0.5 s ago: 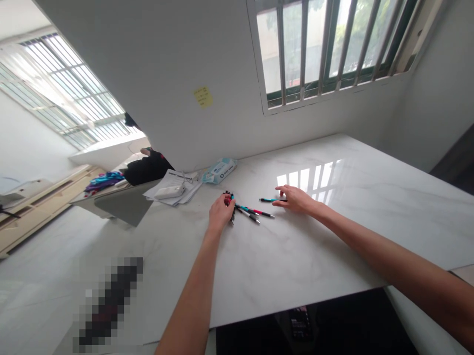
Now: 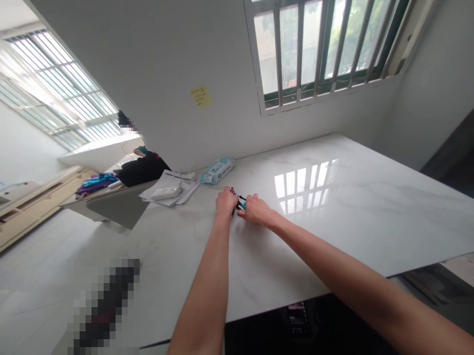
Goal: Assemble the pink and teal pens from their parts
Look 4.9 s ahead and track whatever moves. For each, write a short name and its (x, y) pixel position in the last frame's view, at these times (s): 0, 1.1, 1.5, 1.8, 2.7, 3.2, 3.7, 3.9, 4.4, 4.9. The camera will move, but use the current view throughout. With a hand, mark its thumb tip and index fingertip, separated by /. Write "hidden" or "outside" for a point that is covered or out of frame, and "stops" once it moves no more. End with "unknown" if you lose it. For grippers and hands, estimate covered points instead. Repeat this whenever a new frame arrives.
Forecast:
bunch of pink, teal and black pens: (237, 201) (263, 187) (266, 189) (267, 190) (293, 172) (281, 180) (274, 182) (268, 183) (271, 185) (281, 183)
white pen with black grip: hidden hidden (294, 228) (294, 235) (283, 230) (268, 184) hidden hidden hidden hidden
left hand: (235, 197)/(230, 191) (265, 175)/(266, 181) (267, 180)/(270, 178) (271, 183)/(268, 180) (292, 218)/(291, 219) (268, 181)/(267, 181) (288, 190)/(272, 171) (283, 186)/(274, 183) (285, 186)/(272, 173) (290, 203)/(283, 182)
right hand: (241, 212)/(246, 205) (263, 203)/(265, 185) (266, 207)/(266, 199) (268, 205)/(266, 201) (281, 172)/(289, 174) (270, 189)/(273, 184) (265, 189)/(264, 175) (263, 192)/(264, 184) (265, 191)/(268, 183) (270, 185)/(275, 172)

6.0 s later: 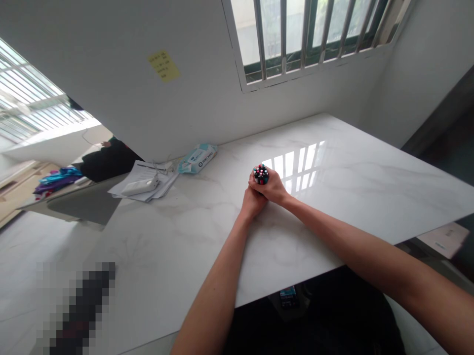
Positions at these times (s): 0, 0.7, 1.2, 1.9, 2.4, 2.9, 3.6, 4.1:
bunch of pink, teal and black pens: (261, 176) (267, 171) (289, 152) (312, 163) (315, 167) stops
teal pen barrel: hidden hidden hidden hidden hidden (263, 177) (232, 186) (230, 188)
left hand: (272, 192)/(266, 177) (264, 193)/(257, 169) (252, 191)/(253, 176) (255, 194)/(264, 187) (257, 193)/(265, 185) (259, 202)/(261, 175) (229, 193)/(233, 189) (234, 188)/(235, 191)
right hand: (249, 182)/(257, 178) (255, 177)/(259, 177) (289, 159)/(293, 152) (315, 158)/(320, 156) (322, 157)/(325, 152) (265, 179)/(263, 170) (235, 173)/(243, 182) (235, 179)/(240, 187)

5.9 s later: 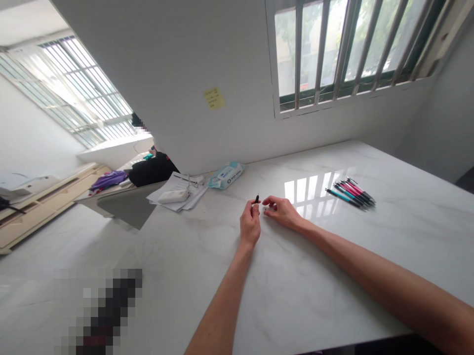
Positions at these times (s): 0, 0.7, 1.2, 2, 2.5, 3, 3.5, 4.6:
teal pen barrel: (254, 204) (271, 212) (267, 210) (268, 210) (269, 210) (269, 210) hidden hidden
black pen grip and tip: (257, 199) (266, 201) (272, 202) (272, 204) (273, 204) (273, 205) (271, 194) (270, 214)
thin pen refill: hidden hidden hidden hidden hidden hidden (268, 204) (253, 198)
left hand: (256, 204)/(259, 204) (272, 214)/(276, 217) (271, 211)/(274, 217) (272, 210)/(274, 217) (273, 210)/(274, 217) (273, 210)/(274, 218) (269, 208)/(270, 218) (256, 202)/(257, 212)
right hand: (267, 210)/(264, 206) (266, 210)/(274, 213) (272, 210)/(269, 204) (276, 208)/(268, 199) (277, 207)/(268, 196) (277, 206)/(269, 195) (274, 196)/(272, 187) (278, 218)/(266, 205)

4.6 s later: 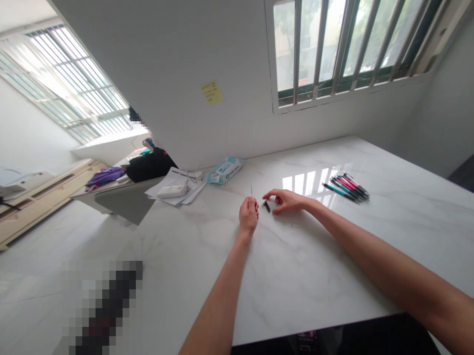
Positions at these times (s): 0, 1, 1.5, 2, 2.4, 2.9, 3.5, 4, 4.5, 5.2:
teal pen barrel: hidden hidden hidden (252, 201) (254, 201) (241, 201) (249, 208) (253, 210) stops
thin pen refill: (251, 192) (254, 192) (265, 193) (274, 189) (266, 197) (274, 200) (276, 210) (277, 216) hidden hidden
left hand: (255, 196)/(255, 205) (256, 195)/(258, 205) (261, 197)/(266, 208) (263, 196)/(262, 196) (267, 197)/(265, 197) (250, 196)/(250, 198) (253, 208)/(253, 215) (256, 211)/(255, 218) (261, 208)/(257, 215) (263, 209)/(263, 210)
right hand: (276, 212)/(264, 199) (266, 206)/(263, 197) (263, 198)/(261, 198) (274, 188)/(273, 188) (269, 201)/(265, 200) (269, 196)/(268, 194) (278, 206)/(275, 206) (275, 207)/(272, 209) (275, 210)/(272, 210) (273, 211)/(269, 209)

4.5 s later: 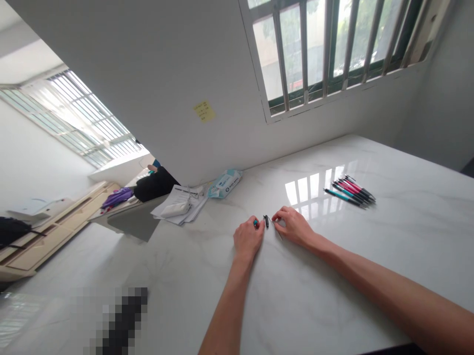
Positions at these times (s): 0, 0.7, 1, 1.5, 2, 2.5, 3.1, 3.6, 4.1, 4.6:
teal pen barrel: (256, 224) (255, 225) (256, 225) (251, 212) (262, 216) (274, 208) (281, 217) (275, 225) stops
left hand: (262, 222)/(259, 229) (265, 223)/(265, 223) (265, 222)/(266, 222) (254, 210)/(258, 206) (255, 212)/(254, 210) (269, 218)/(268, 217) (255, 216)/(253, 217) (254, 218)/(259, 219) (261, 226)/(262, 227) (263, 229)/(265, 229)
right hand: (277, 223)/(274, 223) (275, 224)/(271, 222) (274, 223)/(271, 222) (271, 220)/(270, 220) (267, 222)/(267, 223) (274, 203)/(274, 203) (284, 219)/(286, 221) (278, 222)/(274, 224) stops

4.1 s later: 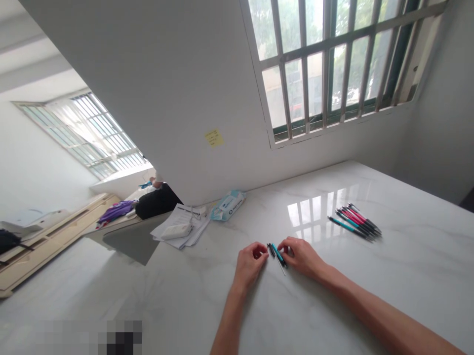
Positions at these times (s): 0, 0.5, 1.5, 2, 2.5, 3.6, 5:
teal pen with black grip: (348, 228) (348, 228) (348, 228) (348, 228) (329, 218) (280, 249) (280, 254)
left hand: (268, 255)/(269, 256) (270, 259)/(272, 259) (269, 258)/(269, 254) (271, 260)/(267, 252) (270, 256)/(266, 251) (268, 234)/(276, 229) (283, 249)/(284, 254)
right hand: (285, 253)/(279, 254) (286, 253)/(280, 254) (282, 255)/(279, 255) (287, 247)/(285, 245) (328, 219)/(323, 214) (286, 259)/(282, 265) (283, 240)/(294, 247)

